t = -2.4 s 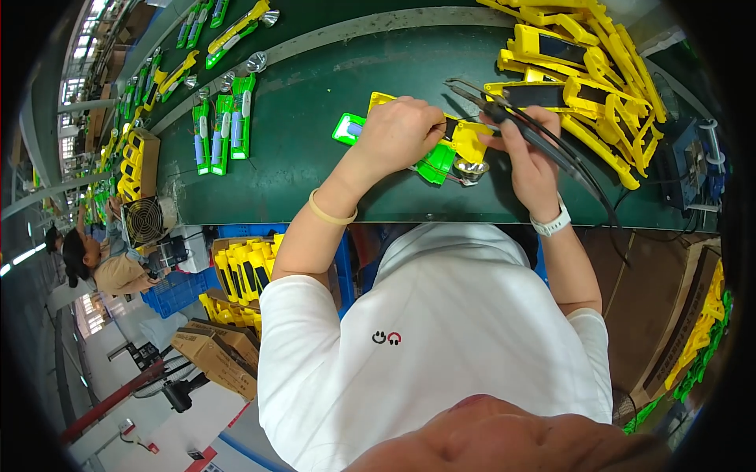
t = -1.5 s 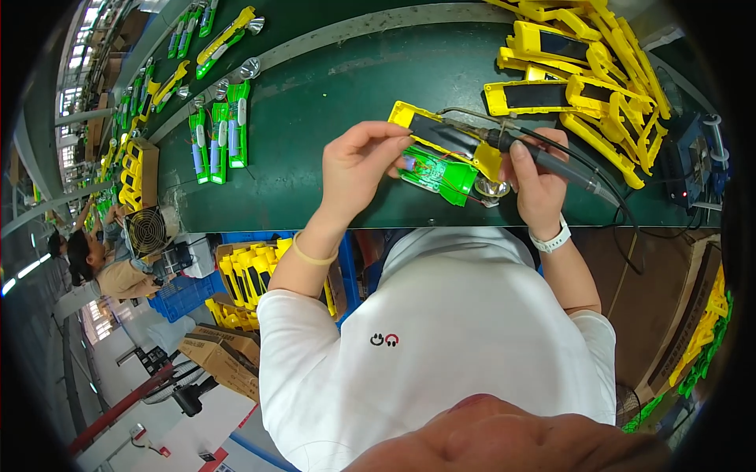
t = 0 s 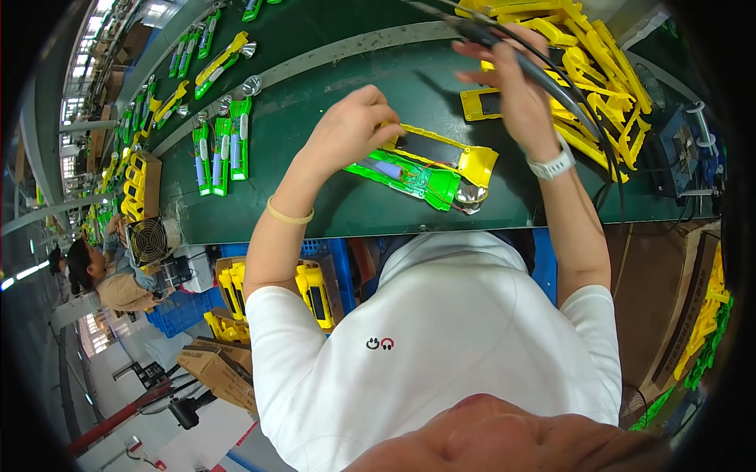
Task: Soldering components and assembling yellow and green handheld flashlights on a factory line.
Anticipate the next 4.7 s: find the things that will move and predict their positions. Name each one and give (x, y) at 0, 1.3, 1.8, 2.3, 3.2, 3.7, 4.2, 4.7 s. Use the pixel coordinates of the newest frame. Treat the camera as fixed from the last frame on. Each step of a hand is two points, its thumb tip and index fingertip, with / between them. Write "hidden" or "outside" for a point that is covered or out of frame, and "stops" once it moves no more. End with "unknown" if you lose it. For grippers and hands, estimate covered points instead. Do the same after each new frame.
soldering iron: (528, 67) (505, 107) (508, 100) (545, 151) (517, 166) stops
yellow flashlight shell: (439, 151) (281, 18) stops
yellow flashlight shell: (502, 104) (415, 84) (418, 97) (419, 115) stops
green flashlight body: hidden (251, 6) (383, 135) (402, 150) stops
left hand: (394, 138)/(394, 128) outside (348, 141)/(352, 102) (406, 165)/(408, 150) (401, 158)/(400, 151) (392, 153)/(384, 137) (396, 162)/(394, 154) (399, 166)/(409, 157)
right hand: (500, 51)/(498, 33) (502, 117)/(491, 104) (505, 99)/(489, 92) (542, 145)/(541, 132) (485, 162)/(500, 152) (496, 160)/(511, 151) (495, 161)/(510, 150) (491, 165)/(505, 155)

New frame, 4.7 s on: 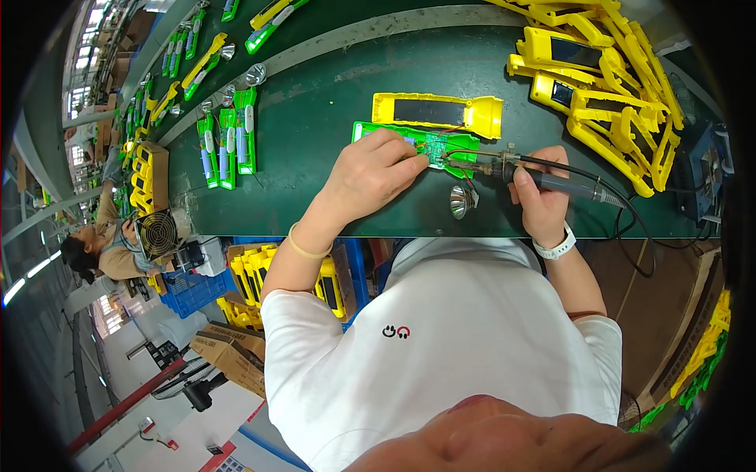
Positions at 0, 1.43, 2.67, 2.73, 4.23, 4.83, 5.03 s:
soldering iron: (547, 181) (561, 122) (566, 163) (558, 164) (548, 139) (535, 156) (524, 159)
yellow flashlight shell: (437, 113) (438, 116) (442, 123) (441, 123) (443, 137) (442, 138) (432, 135)
green flashlight body: (417, 146) (410, 167) stops
left hand: (414, 169)/(424, 162) (444, 127)/(449, 121) (450, 132)/(446, 129) (450, 131)/(446, 128) (466, 154)/(460, 141) (393, 134)/(394, 127) (397, 133)/(397, 128)
right hand: (513, 174)/(529, 164) (535, 111)/(540, 99) (536, 153)/(553, 145) (531, 154)/(547, 148) (538, 133)/(541, 122) (503, 153)/(523, 137) (480, 154)/(499, 140)

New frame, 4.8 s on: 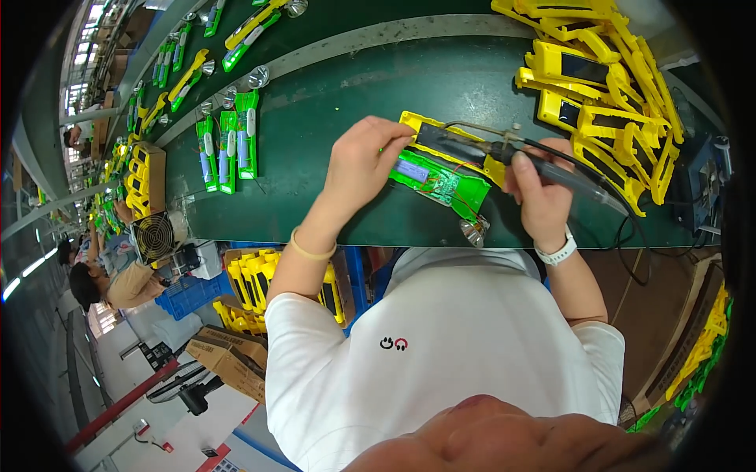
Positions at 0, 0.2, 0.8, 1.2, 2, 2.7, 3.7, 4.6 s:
soldering iron: (543, 168) (532, 170) (522, 165) (606, 175) (631, 242) (545, 148) (554, 137) (574, 168)
yellow flashlight shell: (456, 147) (443, 143) (444, 146) (469, 156) (460, 163) (301, 10) (285, 7) (285, 7)
green flashlight body: (435, 181) (435, 181) (435, 181) (435, 181) (435, 181) (314, 29) (291, 20) (291, 20)
yellow flashlight shell: (581, 118) (581, 118) (581, 118) (581, 118) (562, 170) (460, 109) (469, 118) (452, 126)
green flashlight body: hidden hidden hidden hidden hidden outside (375, 85) (431, 161)
left hand: (404, 142)/(405, 134) (407, 140)/(407, 135) (409, 140)/(406, 138) (402, 142)/(402, 135) (422, 127)/(427, 110) (326, 43)/(301, 26) (350, 118)/(352, 75) (388, 161)/(319, 98)
right hand: (513, 163)/(532, 148) (489, 164)/(508, 151) (480, 160)/(499, 152) (580, 156)/(592, 150) (635, 256)/(641, 227) (540, 153)/(544, 138) (559, 141)/(554, 124) (568, 165)/(574, 146)

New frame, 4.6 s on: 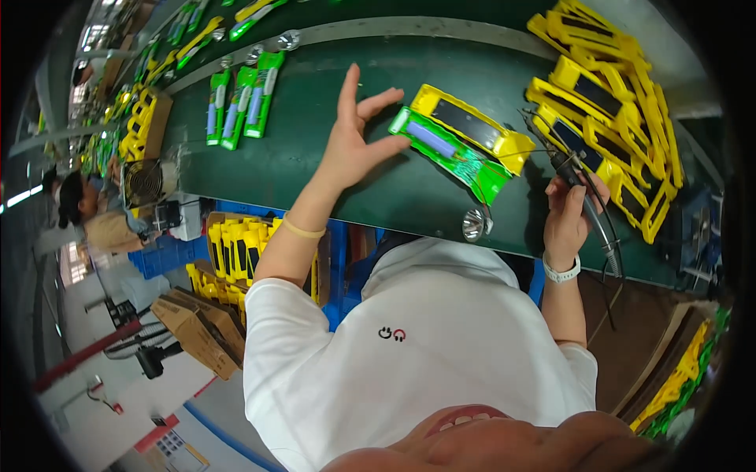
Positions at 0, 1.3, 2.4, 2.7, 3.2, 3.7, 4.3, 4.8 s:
soldering iron: (581, 191) (555, 235) (561, 232) (558, 241) (551, 239) (555, 241) (613, 228) (595, 206)
yellow flashlight shell: (471, 127) (471, 127) (471, 127) (471, 127) (471, 127) (471, 127) (474, 131) (472, 143)
green flashlight body: (451, 153) (468, 161) (473, 163) stops
left hand: (408, 145)/(355, 70) (455, 169)/(460, 161) (424, 171)/(444, 164) (439, 174)/(460, 171) (440, 172)/(466, 167) (438, 171)/(462, 167) (493, 147)/(495, 139) (476, 155)/(481, 150)
right hand: (577, 187)/(584, 172) (529, 217)/(548, 215) (548, 218)/(560, 213) (539, 225)/(553, 223) (529, 224)/(545, 221) (536, 228)/(552, 223) (617, 235)/(621, 218) (580, 191)/(590, 183)

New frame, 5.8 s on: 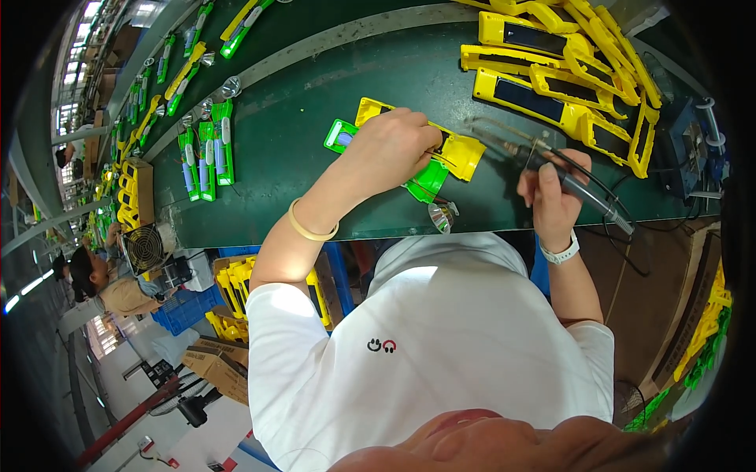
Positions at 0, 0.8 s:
soldering iron: (560, 176) (540, 149)
right hand: (541, 168)/(555, 157) (512, 139)/(522, 126)

